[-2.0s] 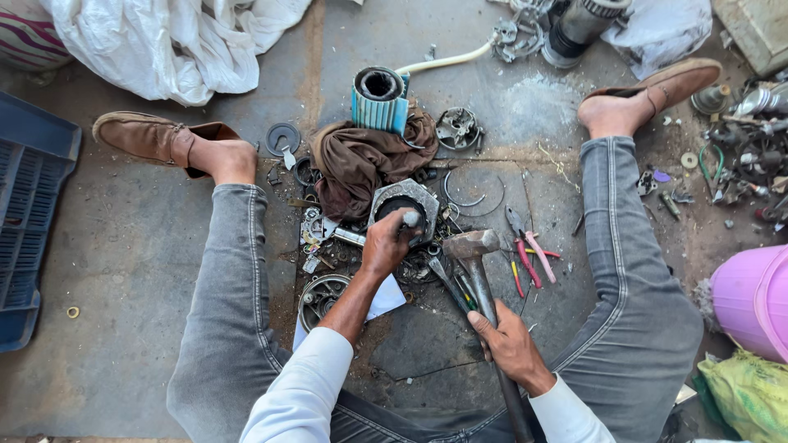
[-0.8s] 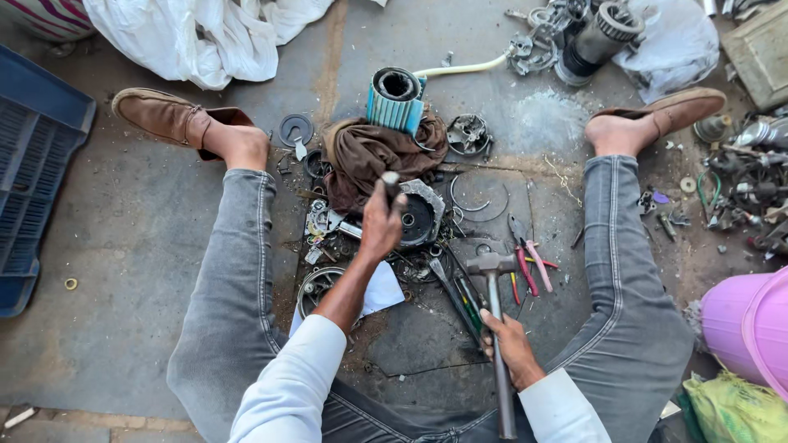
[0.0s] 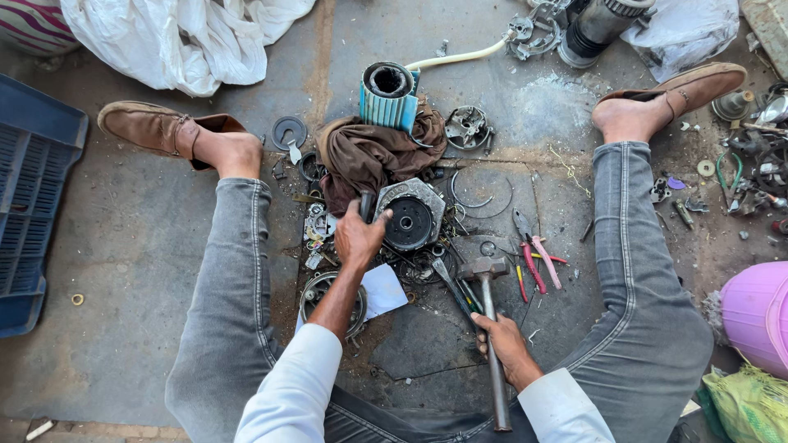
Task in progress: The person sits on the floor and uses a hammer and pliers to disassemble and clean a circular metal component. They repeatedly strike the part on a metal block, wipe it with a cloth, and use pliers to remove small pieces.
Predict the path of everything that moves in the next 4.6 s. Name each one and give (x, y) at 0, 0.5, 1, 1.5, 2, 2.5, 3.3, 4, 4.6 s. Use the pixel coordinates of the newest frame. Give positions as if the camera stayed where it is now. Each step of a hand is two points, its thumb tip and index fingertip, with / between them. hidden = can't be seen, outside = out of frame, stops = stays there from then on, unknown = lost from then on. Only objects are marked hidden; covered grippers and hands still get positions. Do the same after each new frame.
steel-handled hammer: (490, 315) (488, 314) (488, 318) (485, 315) (484, 317) (482, 315) (572, 292) (503, 284) (487, 316)
steel punch: (366, 207) (361, 212) (360, 189) (391, 204) (392, 206) (404, 211) (421, 223) (401, 195) (369, 213)
left hand: (388, 213)/(365, 208) (391, 220)/(368, 218) (369, 194)/(366, 186) (408, 210)/(402, 193) (405, 212)/(398, 196) (414, 220)/(411, 205) (422, 232)/(427, 216) (416, 204)/(406, 191) (389, 233)/(364, 223)
right hand: (474, 314)/(481, 323) (472, 316)/(477, 322) (470, 320)/(477, 325) (467, 318)/(473, 322) (465, 320)/(471, 325) (466, 320)/(470, 320) (550, 339)/(534, 312) (495, 287)/(493, 305) (471, 317)/(479, 325)

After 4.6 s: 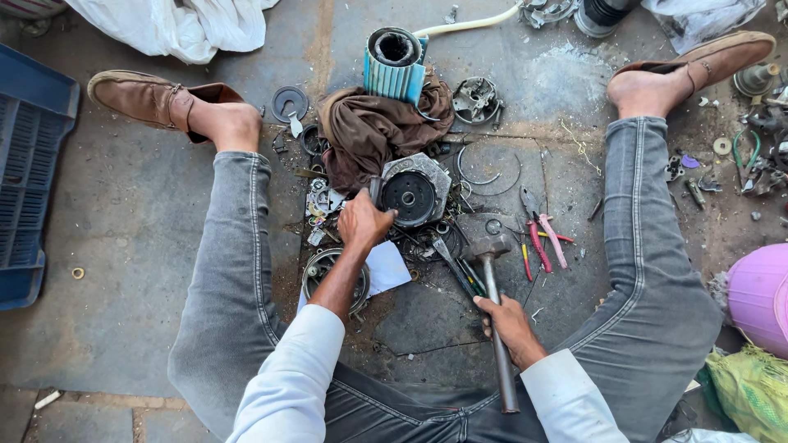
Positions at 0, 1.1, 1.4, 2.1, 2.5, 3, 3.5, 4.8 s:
steel-handled hammer: (494, 299) (492, 297) (491, 295) (490, 295) (491, 296) (492, 283) (528, 272) (517, 250)
steel punch: (374, 192) (381, 161) (399, 181) (396, 181) (398, 180) (417, 193) (422, 202) (418, 195)
left hand: (395, 213)/(370, 202) (399, 172)/(390, 161) (431, 190)/(421, 177) (413, 190)/(400, 169) (418, 188)/(406, 173) (424, 201)/(421, 183) (421, 211)/(428, 195) (422, 200)/(423, 185)
right hand: (477, 300)/(485, 307) (479, 301)/(484, 306) (480, 301)/(484, 306) (469, 299)/(475, 304) (472, 300)/(477, 302) (473, 298)/(480, 298) (487, 289)/(485, 274) (510, 289)/(503, 286)

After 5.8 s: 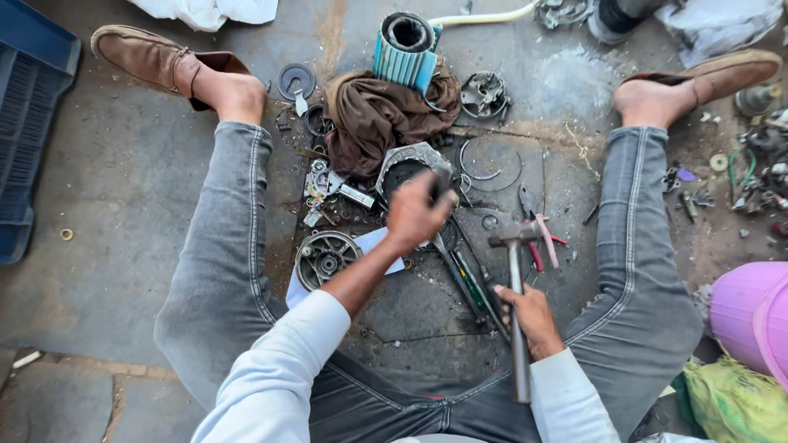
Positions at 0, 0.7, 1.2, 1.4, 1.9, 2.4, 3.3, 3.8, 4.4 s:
steel-handled hammer: (516, 285) (491, 262) stops
steel punch: (438, 187) (480, 259) (506, 304) stops
left hand: (454, 197)/(444, 181) (501, 369)/(489, 353) outside outside (487, 245)/(450, 186) (439, 210)/(412, 150) (348, 160)/(418, 151) (359, 156)/(432, 149) (379, 166)/(438, 169)
right hand: (498, 290)/(506, 298) (480, 272)/(503, 266) (515, 162)/(519, 158) (635, 84)/(656, 86) (546, 239)/(563, 205) (576, 238)/(589, 209) (541, 230)/(556, 204) (607, 269)/(638, 244) (743, 436)/outside

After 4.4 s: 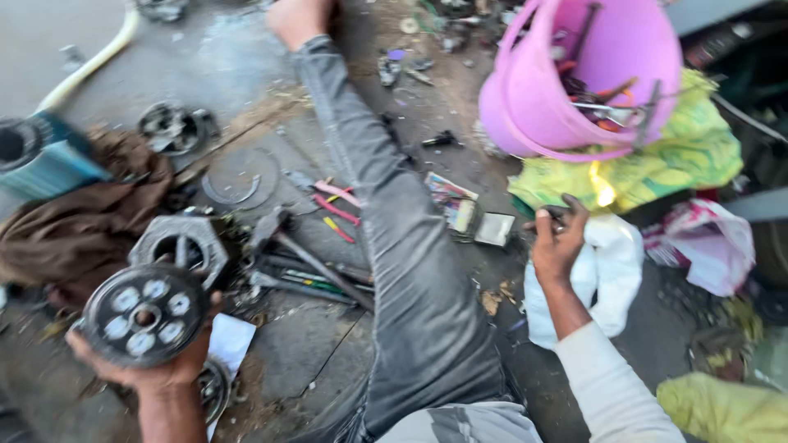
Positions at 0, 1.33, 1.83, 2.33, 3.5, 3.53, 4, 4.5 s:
round black clutch plate with six holes: (145, 316) (313, 267) hidden hidden (272, 333) (276, 331) (296, 315) (267, 327)
square metal block magnet: (464, 218) (414, 282) hidden hidden (343, 277) (347, 278) (368, 300) (306, 322)
left hand: (66, 340)/(135, 280) (277, 309)/(285, 238) (127, 335)/(95, 298) (72, 439)/(69, 378) (227, 373)/(258, 313) (230, 372)/(257, 312) (239, 343)/(249, 286) (251, 349)/(264, 302)
right hand: (542, 216)/(563, 200) (438, 287)/(439, 277) unknown

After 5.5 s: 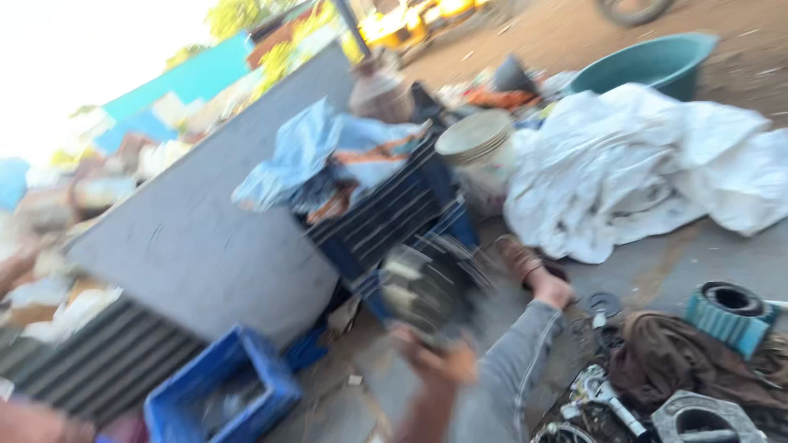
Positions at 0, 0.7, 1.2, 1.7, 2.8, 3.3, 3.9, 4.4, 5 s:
round black clutch plate with six holes: (431, 292) (443, 271) (599, 372) (657, 390) (773, 184) stops
left hand: (461, 323)/(475, 305) (415, 308)/(420, 241) (584, 348)/(600, 361) (590, 352)/(595, 358) outside outside outside (615, 380)/(617, 381) (518, 261)/(522, 271)

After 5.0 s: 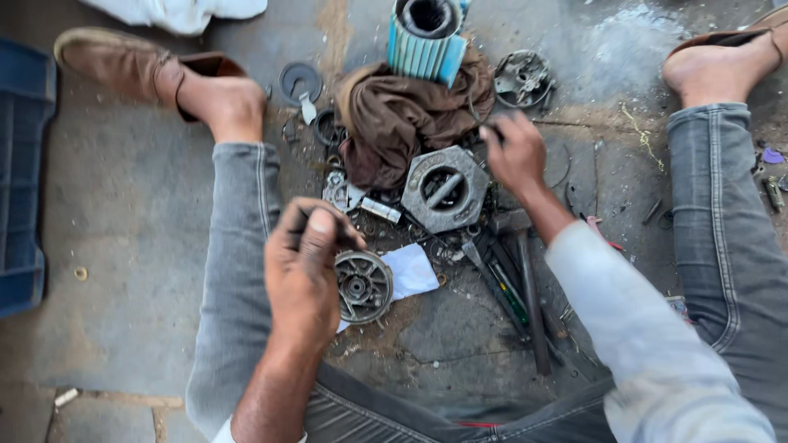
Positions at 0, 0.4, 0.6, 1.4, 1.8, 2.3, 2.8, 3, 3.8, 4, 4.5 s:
round cast metal housing cover: (522, 79) (522, 79) (522, 79) (524, 90) (566, 90) (602, 111) (499, 267) (495, 274) (480, 273) (473, 298) (470, 307)
left hand: (329, 216)/(339, 225) (292, 237)/(311, 240) (276, 244)/(294, 245) (317, 215)/(332, 221) (331, 219)/(346, 226) (353, 227)/(366, 238) (500, 313)/(456, 242) (498, 329)/(456, 240) (495, 350)/(445, 227) (492, 365)/(461, 230) (490, 366)/(462, 240)
right hand: (481, 136)/(488, 133) (453, 263)/(450, 249) (500, 194)/(504, 174) (523, 113)/(550, 66) (580, 78)/(597, 68) (642, 99)/(637, 117) (533, 262)/(514, 249) (525, 261)/(504, 247) (516, 286)/(509, 270) (510, 313)/(518, 289) (499, 336)/(518, 304)

